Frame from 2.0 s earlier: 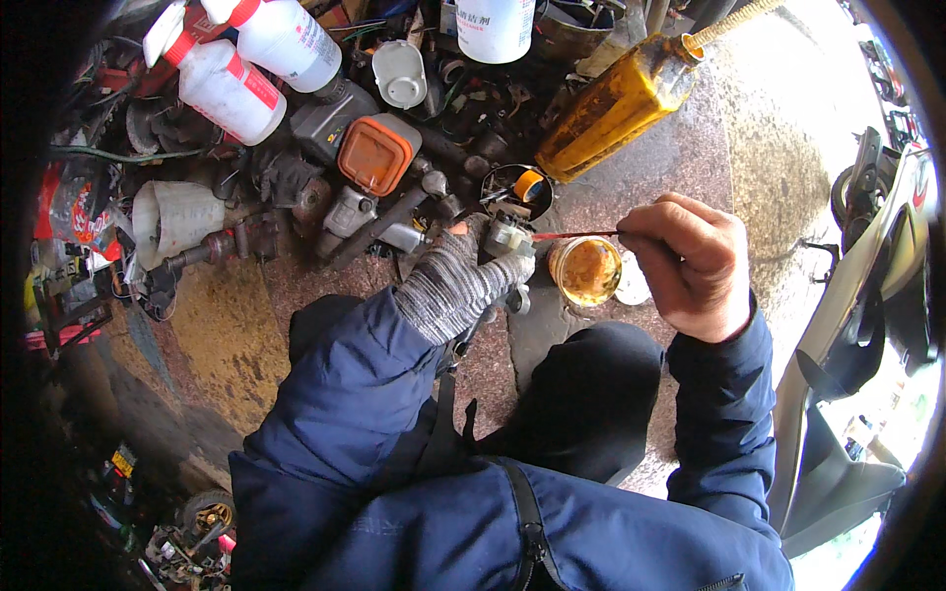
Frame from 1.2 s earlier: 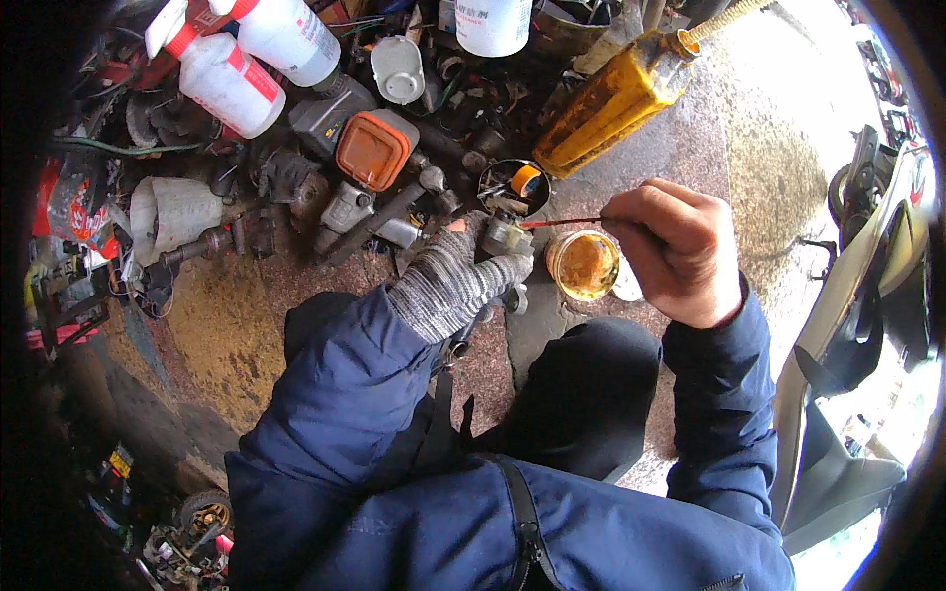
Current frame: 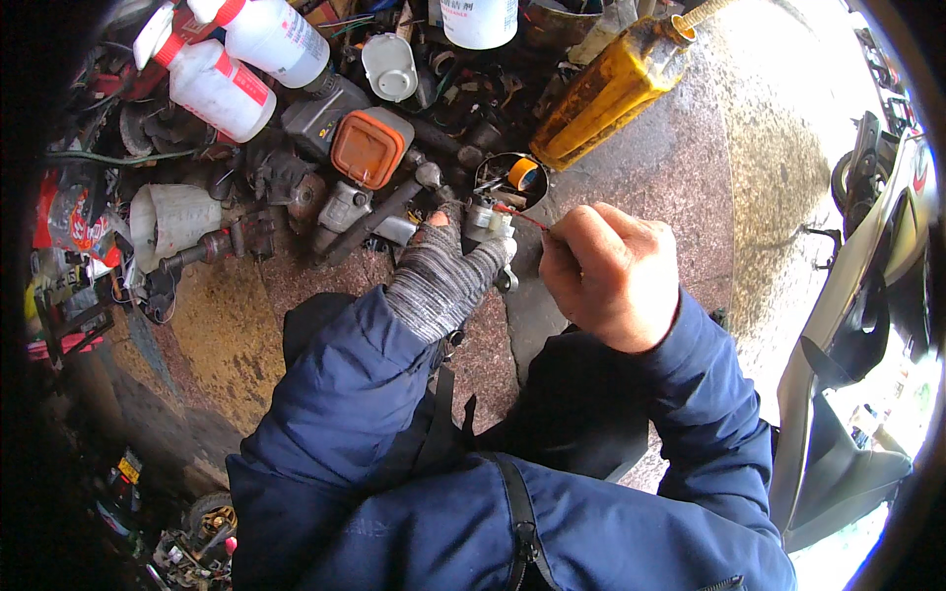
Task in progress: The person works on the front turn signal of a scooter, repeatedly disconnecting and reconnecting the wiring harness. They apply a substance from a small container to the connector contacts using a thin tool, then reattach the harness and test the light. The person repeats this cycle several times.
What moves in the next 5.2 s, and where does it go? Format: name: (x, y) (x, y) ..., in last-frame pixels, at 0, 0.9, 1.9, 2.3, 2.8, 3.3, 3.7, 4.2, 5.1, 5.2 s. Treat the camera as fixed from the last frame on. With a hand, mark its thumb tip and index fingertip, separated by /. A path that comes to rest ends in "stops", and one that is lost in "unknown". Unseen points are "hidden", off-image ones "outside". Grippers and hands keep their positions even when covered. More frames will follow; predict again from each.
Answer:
ignition lock switch assembly: (485, 230) (483, 237) (474, 234) (473, 233) (464, 242) (466, 244) (458, 246) (474, 243) hidden hidden
thin red applicator tool: (525, 219) (534, 224) (519, 222) (532, 196) (532, 196) hidden hidden hidden hidden hidden
white round grease tub lid: (636, 266) (636, 266) (636, 266) (636, 266) (636, 266) (638, 265) (635, 258) (579, 256) (590, 258) (590, 258)
bunch of keys on rings: (451, 340) (447, 344) (446, 349) (447, 351) (450, 357) (457, 358) (456, 361) (465, 363) hidden hidden
left hand: (499, 247)/(487, 231) (506, 251)/(498, 234) (495, 256)/(480, 230) (495, 247)/(487, 229) (484, 251)/(485, 233) (483, 256)/(484, 242) (477, 259)/(475, 238) (498, 261)/(496, 247) unknown
right hand: (561, 242)/(576, 248) (580, 228)/(583, 229) (561, 254)/(579, 267) (611, 256)/(619, 263) (595, 265)/(597, 268) (638, 261)/(659, 237) (619, 277)/(655, 233) (576, 295)/(583, 226) (703, 590)/(721, 560) outside

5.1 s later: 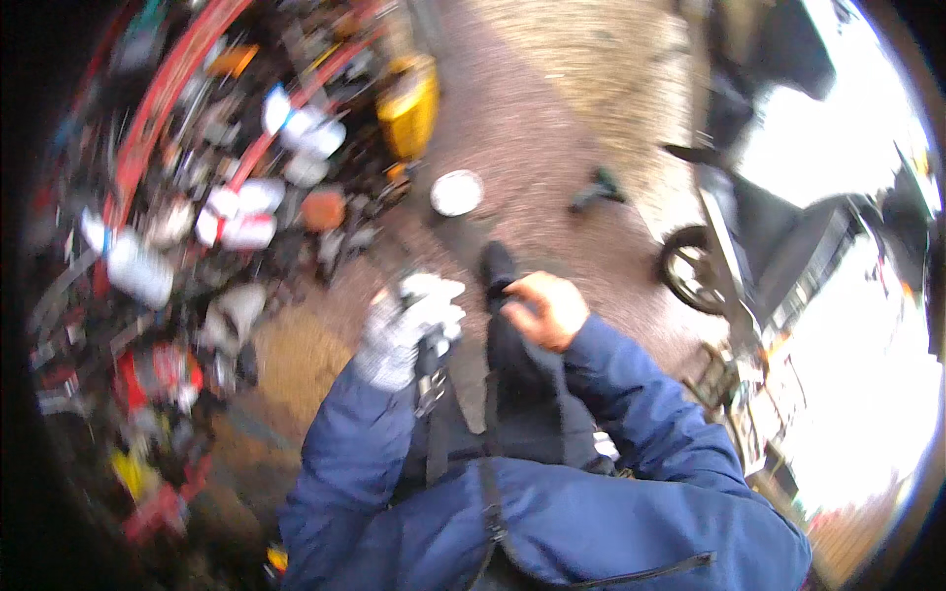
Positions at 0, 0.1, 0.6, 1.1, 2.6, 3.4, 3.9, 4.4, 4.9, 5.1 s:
ignition lock switch assembly: (426, 303) (467, 350) (780, 411) (846, 360) (839, 284) (829, 274) (826, 271) (829, 270) stops
bunch of keys on rings: (429, 393) (470, 438) (722, 504) (816, 425) (831, 340) (823, 331) (819, 330) (823, 330) stops
left hand: (433, 305)/(445, 293) (480, 338)/(478, 313) (788, 414)/(778, 405) (852, 366)/(840, 358) (842, 288)/(835, 280) (831, 276)/(827, 270) (828, 274)/(823, 267) (831, 274)/(826, 266) stops
right hand: (511, 312)/(514, 292) (548, 352)/(552, 331) (733, 418)/(734, 402) (813, 386)/(814, 376) (845, 267)/(844, 269) (848, 268)/(845, 268) (848, 269)/(846, 270) (849, 269)/(848, 255) (843, 268)/(844, 263) (844, 270)/(844, 266)

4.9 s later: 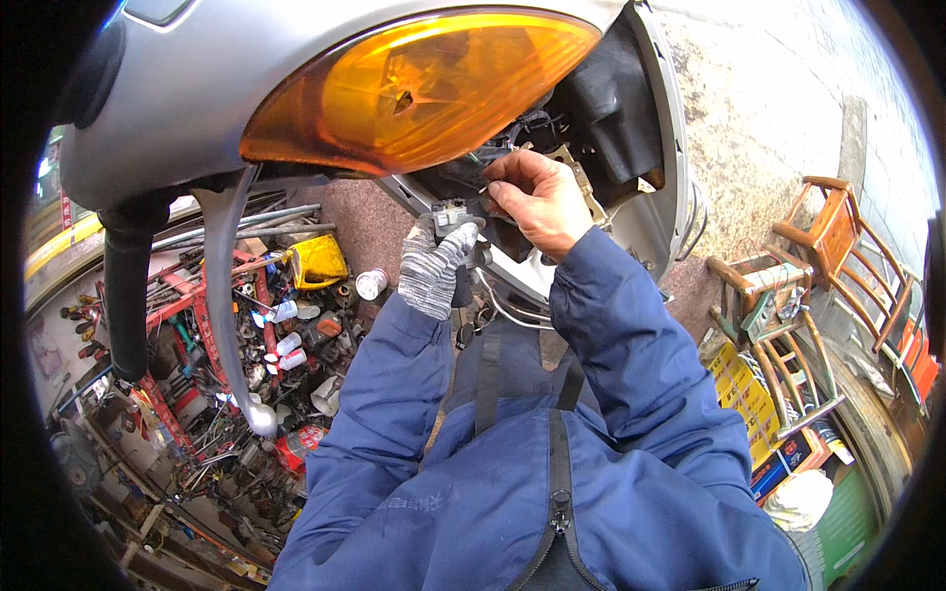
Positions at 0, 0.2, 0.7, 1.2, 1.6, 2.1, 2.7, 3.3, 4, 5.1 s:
right hand: (492, 191)/(484, 184) (494, 194)/(489, 187) (492, 190)/(489, 177) (488, 196)/(494, 187) (486, 199)/(493, 187) (481, 204)/(485, 193) (477, 206)/(479, 200) (489, 204)/(488, 192) (489, 203)/(492, 191) (486, 207)/(481, 202)

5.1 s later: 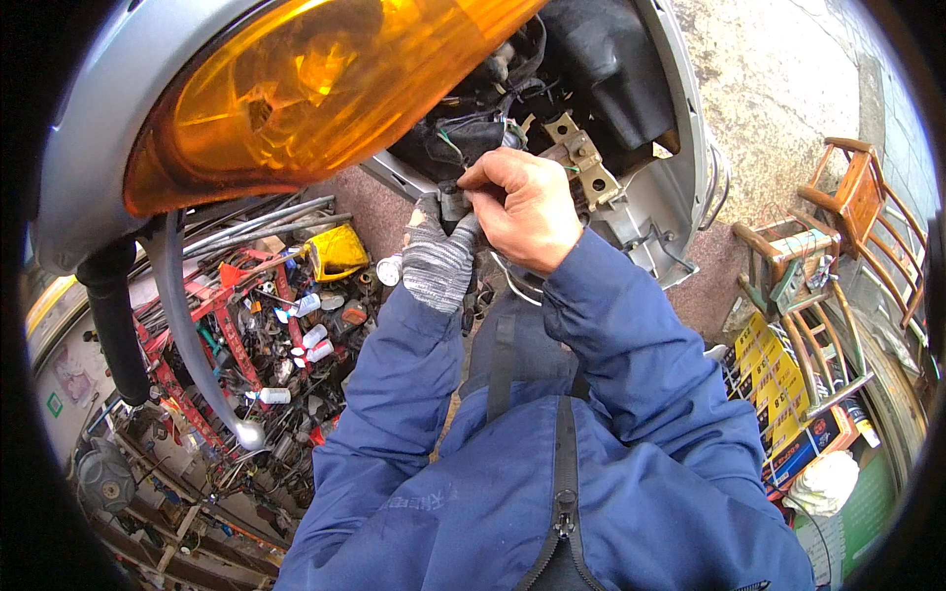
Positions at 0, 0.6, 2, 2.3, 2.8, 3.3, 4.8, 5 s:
right hand: (479, 188)/(472, 185) (482, 185)/(475, 179) (483, 180)/(469, 174) (481, 174)/(470, 168) (479, 173)/(467, 165) (472, 178)/(463, 166) (477, 187)/(468, 182) (474, 191)/(468, 186)

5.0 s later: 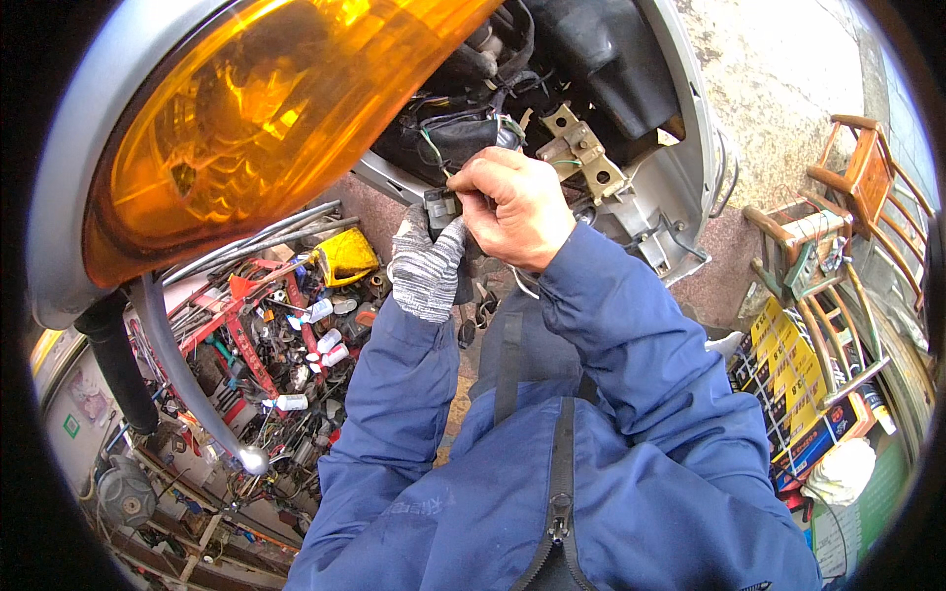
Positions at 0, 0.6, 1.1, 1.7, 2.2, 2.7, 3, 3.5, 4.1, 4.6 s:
ignition lock switch assembly: (442, 211) (444, 214) (447, 214) (446, 216) (447, 217) (443, 216) (450, 214) (462, 206) hidden hidden
bunch of keys on rings: (477, 316) (478, 314) (479, 312) (474, 310) (476, 302) (473, 286) hidden hidden hidden hidden
thin scooter cable with metal tip: (446, 174) (449, 175) (452, 176) (451, 180) (450, 185) (453, 185) (463, 177) (477, 184) hidden hidden
left hand: (460, 218)/(448, 204) (465, 225)/(452, 212) (471, 220)/(455, 208) (475, 220)/(459, 203) (471, 225)/(453, 203) (466, 226)/(449, 204) (475, 226)/(453, 202) (466, 232)/(441, 198) (455, 214)/(436, 196) (459, 219)/(426, 187)
right hand: (469, 195)/(462, 191) (475, 194)/(466, 186) (460, 191)/(468, 186) (458, 197)/(461, 197) (475, 215)/(468, 203) (473, 218)/(469, 212) (476, 192)/(477, 191) (488, 196)/(490, 198) (473, 211)/(474, 209) (468, 212)/(466, 208)

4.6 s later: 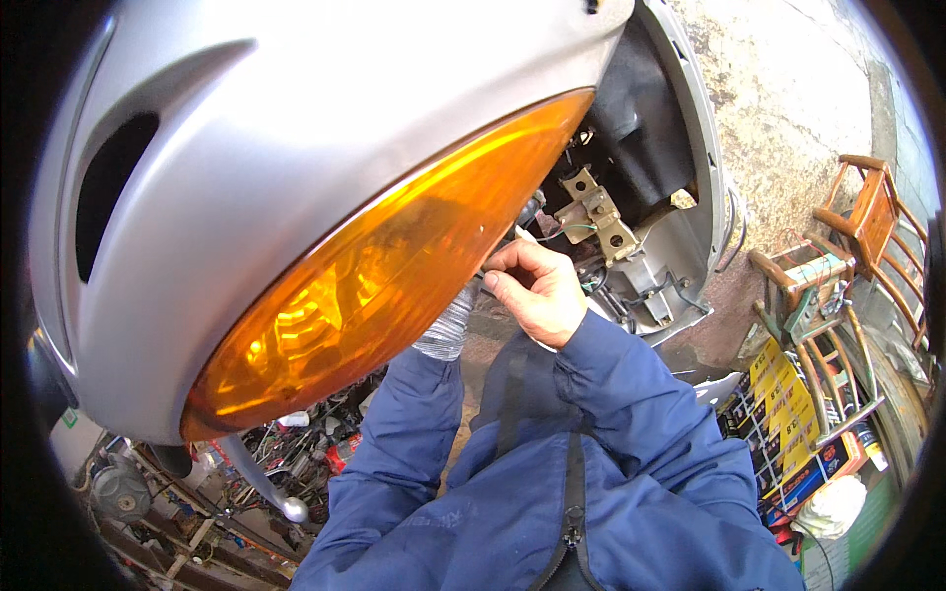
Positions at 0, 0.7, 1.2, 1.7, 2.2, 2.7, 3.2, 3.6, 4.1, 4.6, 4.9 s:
ignition lock switch assembly: hidden (463, 285) (458, 287) (468, 288) (481, 285) (510, 260) (518, 248) (521, 233) (516, 236) (523, 233) (526, 235)
bunch of keys on rings: hidden (507, 349) (502, 361) (511, 366) (529, 366) (552, 367) (580, 366) (589, 364) (583, 376) (591, 357) (593, 355)
left hand: (478, 280)/(449, 248) (454, 288)/(457, 245) (392, 270)/(446, 251) (393, 257)/(454, 248) (417, 248)/(462, 233) (449, 230)/(489, 216) (460, 215)/(500, 214) (459, 210)/(502, 204) (450, 215)/(486, 203) (458, 211)/(490, 200) (462, 215)/(497, 200)
right hand: (489, 280)/(487, 274) (500, 282)/(496, 272) (494, 297)/(487, 282) (498, 322)/(502, 285) (516, 352)/(525, 281) (561, 327)/(550, 282) (563, 326)/(544, 316) (577, 320)/(549, 280) (604, 386)/(576, 303) (580, 360)/(574, 301) (580, 347)/(573, 302)

